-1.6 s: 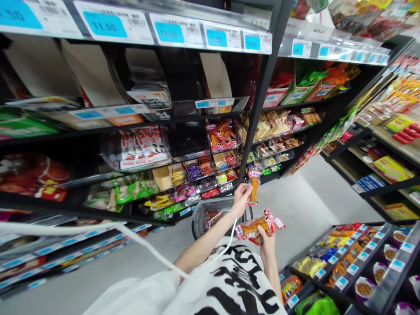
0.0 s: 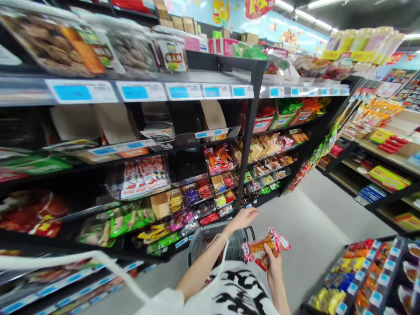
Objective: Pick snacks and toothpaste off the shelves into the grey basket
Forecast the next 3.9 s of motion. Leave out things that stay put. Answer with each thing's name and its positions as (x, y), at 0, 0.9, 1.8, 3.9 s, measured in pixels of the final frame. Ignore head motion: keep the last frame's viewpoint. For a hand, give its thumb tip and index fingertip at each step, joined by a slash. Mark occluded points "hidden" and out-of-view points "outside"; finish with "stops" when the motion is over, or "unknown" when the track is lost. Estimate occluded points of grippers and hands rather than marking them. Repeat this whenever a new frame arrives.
orange snack packet with red-white ends: (265, 246) (280, 260) (269, 263) (263, 258)
left hand: (257, 213)/(259, 212) (259, 251)/(259, 236) (258, 234)/(256, 231) unknown
right hand: (264, 244)/(266, 244) (273, 251)/(275, 248) (256, 263)/(258, 258) (250, 261)/(254, 260)

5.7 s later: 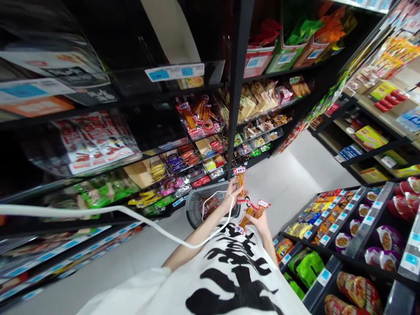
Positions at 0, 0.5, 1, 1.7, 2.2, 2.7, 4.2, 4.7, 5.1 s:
orange snack packet with red-white ends: (240, 181) (232, 160) (194, 110) hidden hidden hidden hidden hidden hidden
orange snack packet with red-white ends: (247, 217) (247, 217) (249, 218) (257, 208) (259, 208) (252, 202) (252, 196) (250, 198) (248, 196)
orange snack packet with red-white ends: (259, 212) (260, 210) (262, 212) (272, 209) (279, 216) (258, 217) (260, 213) (265, 213) (264, 211)
left hand: (243, 188)/(239, 177) (236, 169)/(225, 158) (207, 116)/(189, 104) (254, 215)/(257, 207) (253, 212)/(256, 207) (254, 199)/(254, 194) (254, 208)/(250, 193) (248, 202)/(254, 198) (246, 199)/(252, 196)
right hand: (245, 215)/(246, 211) (247, 212)/(247, 208) (250, 214)/(252, 211) (262, 204)/(265, 206) (273, 207)/(275, 209) (246, 219)/(249, 221) (249, 213)/(254, 218) (255, 208)/(258, 212) (253, 206)/(256, 212)

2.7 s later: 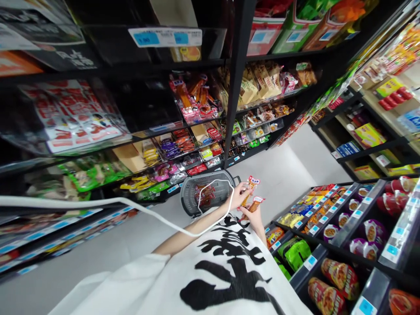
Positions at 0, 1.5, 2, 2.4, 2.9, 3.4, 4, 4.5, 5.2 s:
orange snack packet with red-white ends: (248, 192) (248, 187) (246, 188) (245, 186) (242, 185) (248, 182) (239, 166) (204, 120) hidden
orange snack packet with red-white ends: (253, 207) (255, 204) (261, 204) (259, 201) (254, 201) (259, 201) stops
left hand: (250, 190)/(250, 184) (250, 199)/(247, 183) (244, 192)/(250, 189) (242, 189)/(248, 186) (243, 185)/(248, 178) (249, 194)/(249, 181) (241, 179)/(238, 167) (213, 133)/(202, 121) (227, 144)/(229, 137)
right hand: (241, 208)/(244, 210) (244, 203)/(249, 208) (251, 198)/(253, 203) (249, 197)/(251, 202) (241, 201)/(245, 199) (250, 196)/(250, 196) (248, 194)/(249, 193) (249, 196)/(250, 196) (252, 197)/(254, 194)

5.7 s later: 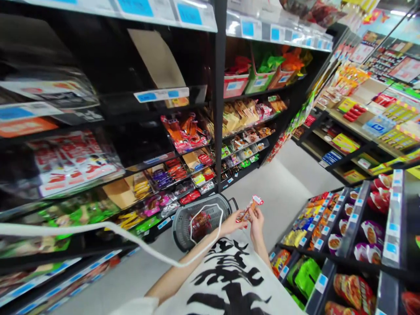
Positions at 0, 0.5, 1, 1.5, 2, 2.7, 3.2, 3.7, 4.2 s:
left hand: (248, 223)/(248, 214) (244, 213)/(241, 209) (245, 213)/(247, 208) (246, 214)/(250, 217) (245, 213)/(250, 219) (245, 213)/(249, 216) (246, 214)/(247, 218) (243, 211)/(246, 219) (248, 218)/(249, 217)

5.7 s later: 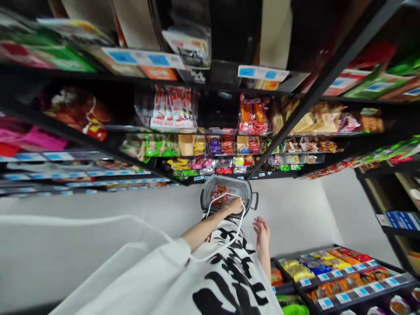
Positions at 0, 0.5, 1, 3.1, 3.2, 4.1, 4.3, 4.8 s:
bunch of orange snack packets: hidden (219, 190) (219, 190) (233, 188) (234, 191) (244, 230) (246, 232) (247, 234)
orange snack packet with red-white ends: hidden hidden hidden hidden hidden (263, 232) (262, 236) (264, 241)
right hand: (258, 221)/(258, 219) (234, 213)/(236, 211) (222, 207)/(225, 200) (232, 196)/(238, 192) (232, 202)/(240, 192) (255, 228)/(258, 224) (263, 233)/(259, 229) (261, 238)/(263, 231)

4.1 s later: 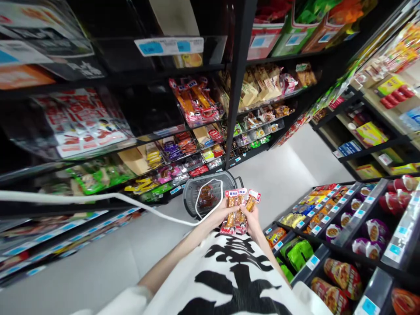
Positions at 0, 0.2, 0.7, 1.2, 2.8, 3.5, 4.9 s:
bunch of orange snack packets: (234, 212) (236, 213) (238, 213) (236, 212) (232, 209) (232, 208) (195, 203)
orange snack packet with red-white ends: (250, 205) (250, 208) (253, 211) (251, 210) (251, 214) hidden (210, 134)
left hand: (240, 208)/(238, 198) (241, 206)/(238, 198) (245, 209)/(244, 202) (242, 210)/(243, 203) (238, 206)/(239, 200) (238, 205)/(238, 201) (189, 200)/(195, 196)
right hand: (241, 205)/(244, 201) (250, 205)/(246, 204) (249, 210)/(250, 204) (255, 206)/(248, 204) (254, 208)/(250, 205) unknown

